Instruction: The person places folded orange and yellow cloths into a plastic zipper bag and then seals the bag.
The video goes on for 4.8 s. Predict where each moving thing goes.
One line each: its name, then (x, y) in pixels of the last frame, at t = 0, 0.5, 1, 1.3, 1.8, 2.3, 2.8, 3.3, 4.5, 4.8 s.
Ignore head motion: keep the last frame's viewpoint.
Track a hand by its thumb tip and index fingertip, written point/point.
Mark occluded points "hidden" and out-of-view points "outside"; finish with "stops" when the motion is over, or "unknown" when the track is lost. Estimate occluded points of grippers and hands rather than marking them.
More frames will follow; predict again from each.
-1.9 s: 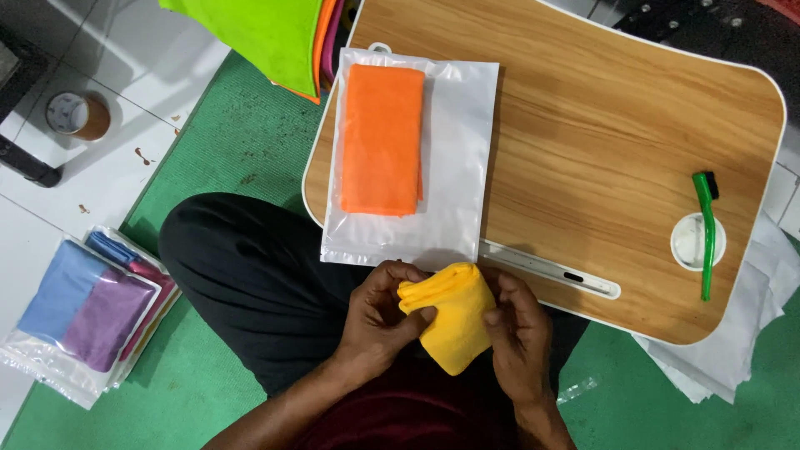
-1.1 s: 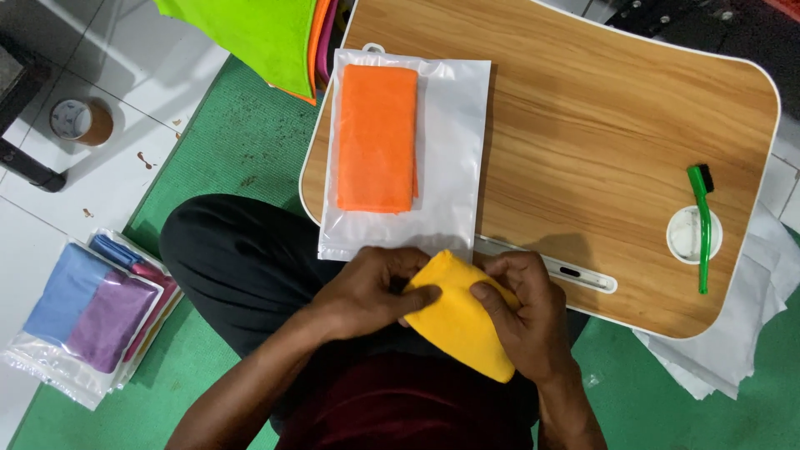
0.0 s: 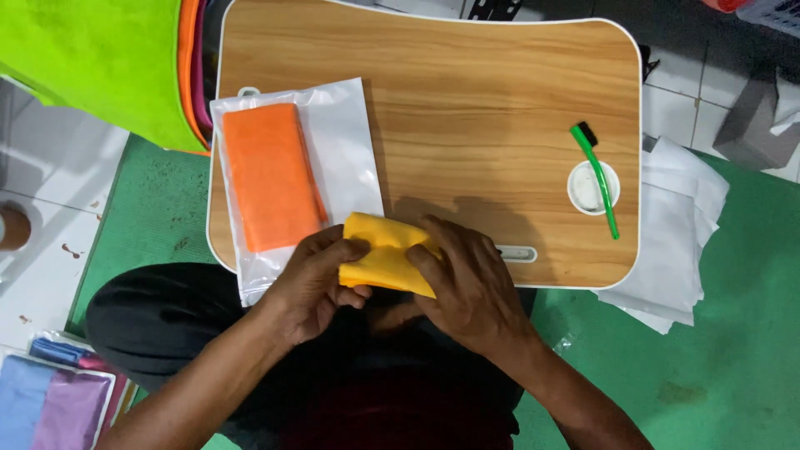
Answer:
folded yellow cloth: (390, 254) (455, 237) (449, 232) (461, 217) (476, 218) (422, 265) (397, 268) (380, 253) (446, 289) (441, 293)
plastic zipper bag with orange cloth: (300, 185) (300, 185) (300, 185) (300, 185) (300, 185) (300, 185) (300, 185) (300, 185) (313, 178) (316, 179)
left hand: (363, 241)/(374, 242) (427, 227)/(432, 218) (420, 221)/(427, 215) (435, 207)/(441, 200) (449, 210)/(454, 184) (369, 245)/(379, 229) (354, 267)/(360, 243) (345, 244)/(352, 228) (324, 287)/(323, 251) (337, 262)/(338, 237)
right hand: (415, 274)/(408, 249) (472, 260)/(483, 239) (475, 258)/(478, 238) (494, 236)/(497, 221) (485, 270)/(502, 212) (436, 248)/(448, 244) (442, 266)/(423, 243) (418, 258)/(406, 251) (459, 315)/(455, 272) (456, 325)/(453, 285)

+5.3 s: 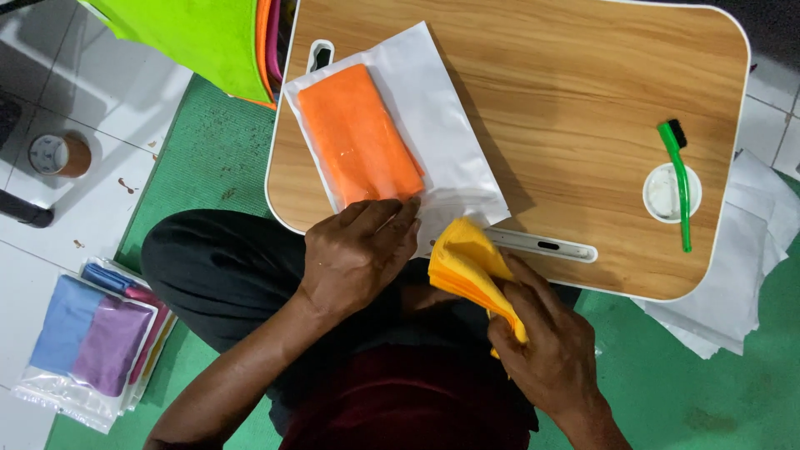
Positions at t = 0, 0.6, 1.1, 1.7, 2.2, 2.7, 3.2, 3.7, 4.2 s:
folded yellow cloth: (478, 275) (476, 255) (477, 255) (477, 256) (443, 225) (429, 187) (439, 177) (431, 164) (434, 155)
left hand: (410, 225)/(412, 201) (423, 254)/(426, 229) (430, 261)/(429, 230) (437, 276)/(431, 240) (445, 261)/(449, 241) (465, 276)/(461, 283) (388, 187)/(355, 142) (399, 187)/(362, 136) (400, 188)/(367, 138)
right hand: (502, 317)/(504, 290) (508, 298)/(498, 267) (498, 297)/(495, 266) (500, 296)/(493, 265) (468, 283)/(464, 257) (442, 237)/(426, 187) (441, 209)/(434, 163) (435, 200)/(407, 160) (432, 180)/(406, 143)

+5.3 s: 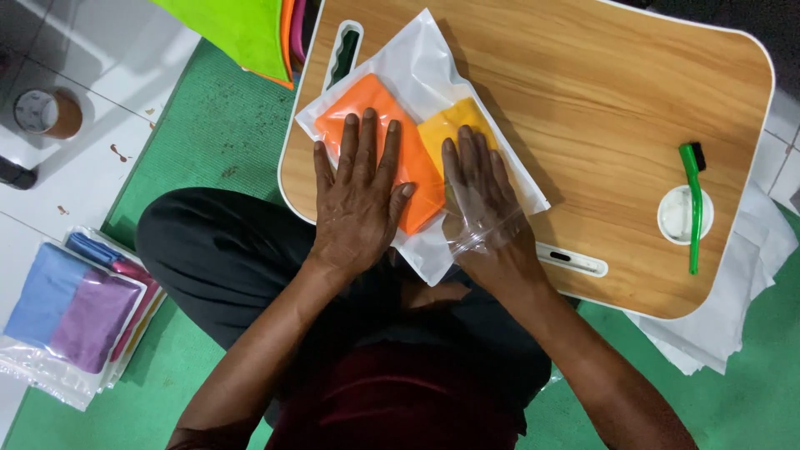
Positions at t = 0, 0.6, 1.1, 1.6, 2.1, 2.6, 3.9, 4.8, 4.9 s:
folded yellow cloth: (461, 153) (460, 146) (470, 158) (476, 161) (483, 159) (481, 149) (472, 141) (479, 113) (482, 116)
plastic zipper bag with orange cloth: (422, 148) (421, 146) (425, 153) (431, 153) (439, 144) (437, 141) (429, 131) (452, 116) (455, 119)
left hand: (412, 183)/(396, 124) (413, 180)/(393, 120) (399, 177)/(401, 112) (441, 176)/(413, 115) (446, 168)/(423, 101) (448, 170)/(420, 102) (551, 207)/(531, 183) (528, 219)/(530, 217) (480, 277)/(517, 209)
right hand: (459, 187)/(435, 141) (443, 212)/(437, 127) (446, 219)/(446, 161) (454, 227)/(457, 170) (454, 224)/(463, 176) (450, 216)/(472, 159) (459, 187)/(469, 129) (459, 164)/(469, 116) (456, 166)/(468, 116)

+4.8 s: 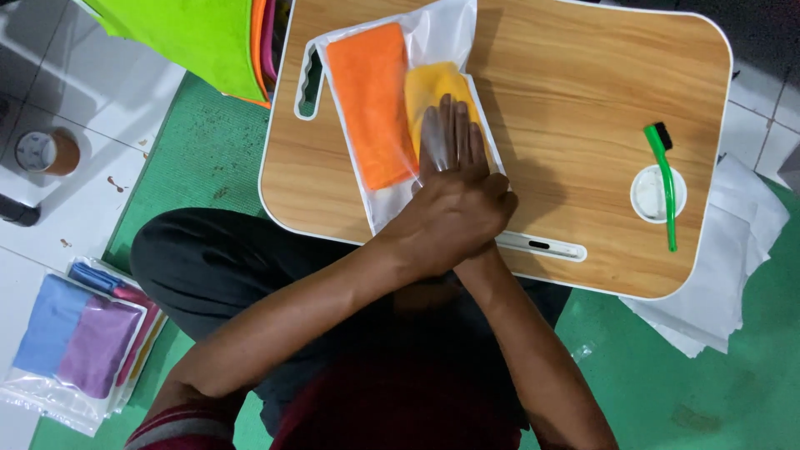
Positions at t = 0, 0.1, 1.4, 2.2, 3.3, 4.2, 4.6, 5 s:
folded yellow cloth: (442, 115) (446, 118) (449, 106) (440, 100) (420, 106) (476, 141) (482, 125) (483, 118)
plastic zipper bag with orange cloth: (415, 119) (418, 121) (421, 118) (413, 120) (394, 133) (442, 147) (443, 144) (445, 130)
left hand: (491, 209)/(493, 208) (452, 268)/(478, 200) (389, 233)/(401, 176) (395, 245)/(412, 174) (470, 179)/(482, 174) (377, 206)/(401, 161) (393, 216)/(421, 182) (421, 231)/(391, 198)
right hand: (428, 163)/(433, 118) (426, 166)/(432, 119) (420, 165)/(433, 103) (417, 146)/(426, 87) (400, 129)/(393, 83) (426, 182)/(434, 133) (438, 168)/(461, 119) (435, 175)/(451, 122)

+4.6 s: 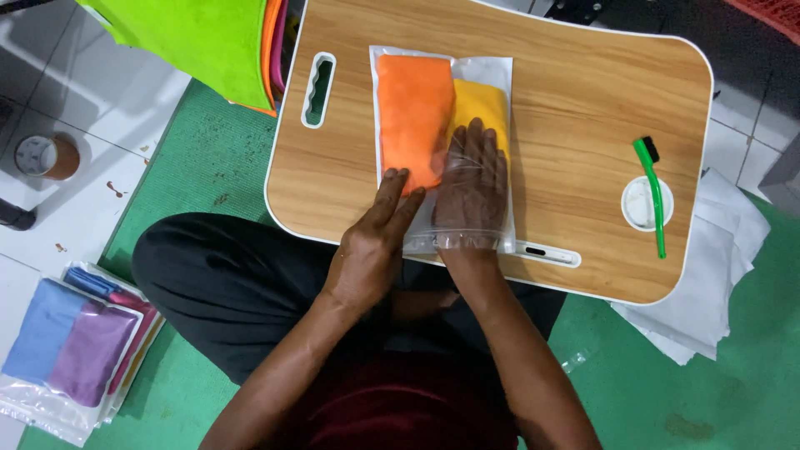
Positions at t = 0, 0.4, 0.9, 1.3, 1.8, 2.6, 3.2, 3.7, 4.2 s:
folded yellow cloth: (480, 135) (481, 128) (485, 143) (487, 151) (489, 140) (468, 129) (461, 120) (457, 127) (450, 124)
plastic zipper bag with orange cloth: (444, 153) (445, 139) (450, 155) (453, 160) (454, 157) (435, 166) (430, 160) (430, 166) (427, 174)
left hand: (396, 222)/(424, 188) (423, 237)/(393, 205) (431, 235)/(424, 229) (427, 242)/(420, 216) (426, 246)/(420, 219) (434, 273)/(417, 228) (419, 258)/(410, 219) (420, 256)/(414, 226) (439, 269)/(421, 239)
right hand: (437, 176)/(460, 130) (436, 183)/(451, 132) (420, 205)/(443, 150) (437, 219)/(444, 167) (458, 216)/(453, 159) (432, 223)/(444, 142) (434, 181)/(435, 136) (408, 185)/(458, 128) (407, 166)/(443, 116)

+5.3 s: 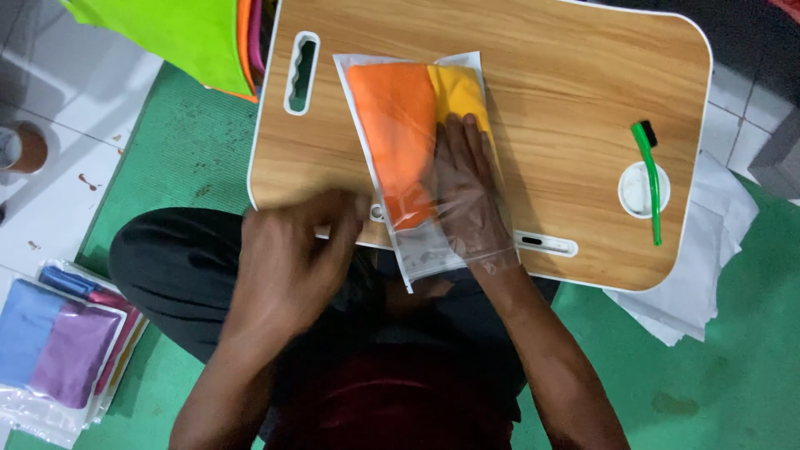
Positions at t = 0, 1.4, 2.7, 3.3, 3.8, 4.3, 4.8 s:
folded yellow cloth: (462, 119) (461, 146) (463, 155) (461, 152) (461, 154) (459, 152) (452, 151)
left hand: (354, 217)/(354, 226) (433, 145)/(397, 73) (447, 141)/(432, 79) (448, 145)/(438, 79) (425, 127)/(430, 67) (445, 202)/(467, 149) (446, 201)/(462, 150)
right hand: (425, 177)/(436, 129) (416, 229)/(413, 195) (407, 252)/(383, 210) (417, 254)/(444, 200) (402, 269)/(450, 212) (399, 273)/(448, 202) (414, 270)/(458, 201)

